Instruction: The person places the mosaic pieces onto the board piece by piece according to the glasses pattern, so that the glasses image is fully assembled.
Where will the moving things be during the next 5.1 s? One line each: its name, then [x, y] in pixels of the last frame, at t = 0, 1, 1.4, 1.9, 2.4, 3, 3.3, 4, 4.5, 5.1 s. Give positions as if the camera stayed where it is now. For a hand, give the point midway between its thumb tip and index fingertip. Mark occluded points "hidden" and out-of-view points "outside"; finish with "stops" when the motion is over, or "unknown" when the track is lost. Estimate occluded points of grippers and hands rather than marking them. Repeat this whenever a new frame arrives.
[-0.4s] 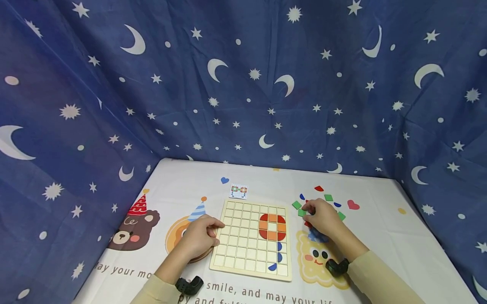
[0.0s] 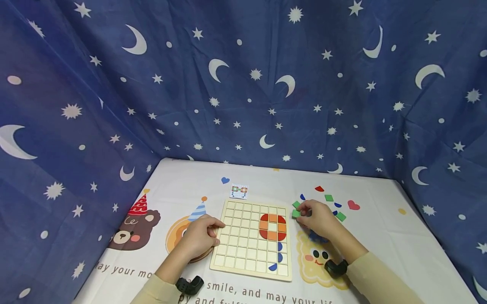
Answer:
green square tile: [296, 215] [255, 224] stops
green square tile: [318, 213] [318, 213] [318, 213] [318, 213] [318, 213] [318, 213] [318, 213] [318, 214] [306, 211] [269, 215]
right hand: [295, 215] [255, 226] [255, 226] [256, 225] [272, 222] [303, 218] [313, 217] [317, 214] [306, 213] [270, 216]

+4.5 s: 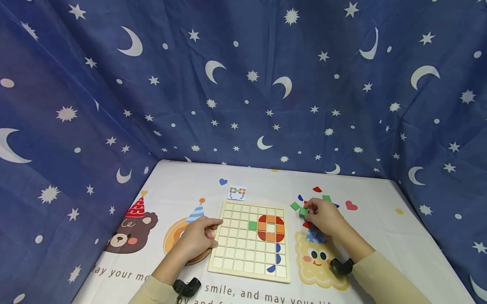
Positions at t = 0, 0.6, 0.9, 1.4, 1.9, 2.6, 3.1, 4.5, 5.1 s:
green square tile: [304, 212] [267, 216] [255, 218] [245, 221] [244, 223] stops
right hand: [304, 213] [268, 217] [256, 220] [245, 223] [244, 224] [244, 226] [246, 224] [304, 219] [306, 225]

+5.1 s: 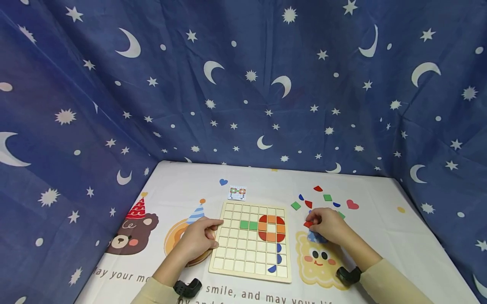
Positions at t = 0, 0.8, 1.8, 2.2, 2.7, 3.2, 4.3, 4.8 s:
red quarter-circle tile: [308, 224] [305, 224] [259, 217] [248, 214] [245, 215] stops
right hand: [307, 225] [305, 223] [261, 214] [251, 212] [246, 212] stops

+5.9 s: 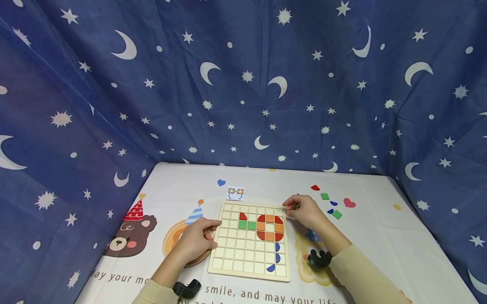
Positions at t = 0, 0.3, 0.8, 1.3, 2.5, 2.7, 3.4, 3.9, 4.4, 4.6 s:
green square tile: [294, 205] [294, 205] [293, 205] [293, 207] [256, 208] [246, 210] [234, 213] stops
right hand: [284, 210] [292, 208] [293, 204] [293, 206] [257, 207] [247, 209] [236, 212] [236, 215] [237, 214] [241, 213]

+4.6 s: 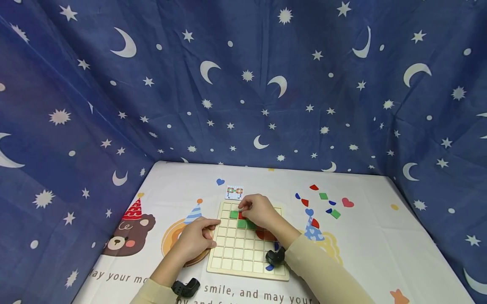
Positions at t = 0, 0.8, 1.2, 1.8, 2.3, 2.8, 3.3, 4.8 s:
red quarter-circle tile: [305, 202] [305, 202] [305, 202] [305, 202] [304, 203] [302, 201] [282, 202] [227, 213]
right hand: [240, 212] [276, 207] [296, 208] [306, 202] [303, 203] [299, 197] [283, 201] [229, 211]

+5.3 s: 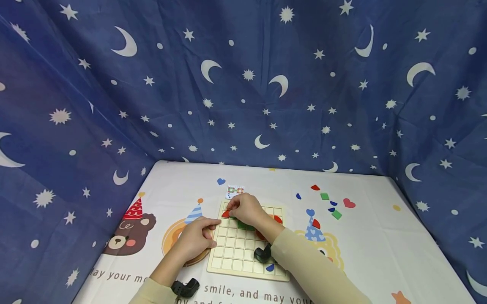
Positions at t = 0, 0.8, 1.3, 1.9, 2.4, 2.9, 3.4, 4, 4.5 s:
green square tile: hidden hidden hidden hidden hidden [336, 214] [336, 214] [326, 219] [311, 215]
right hand: [227, 213] [231, 212] [251, 209] [287, 210] [321, 210] [336, 211] [337, 214] [327, 218] [313, 215]

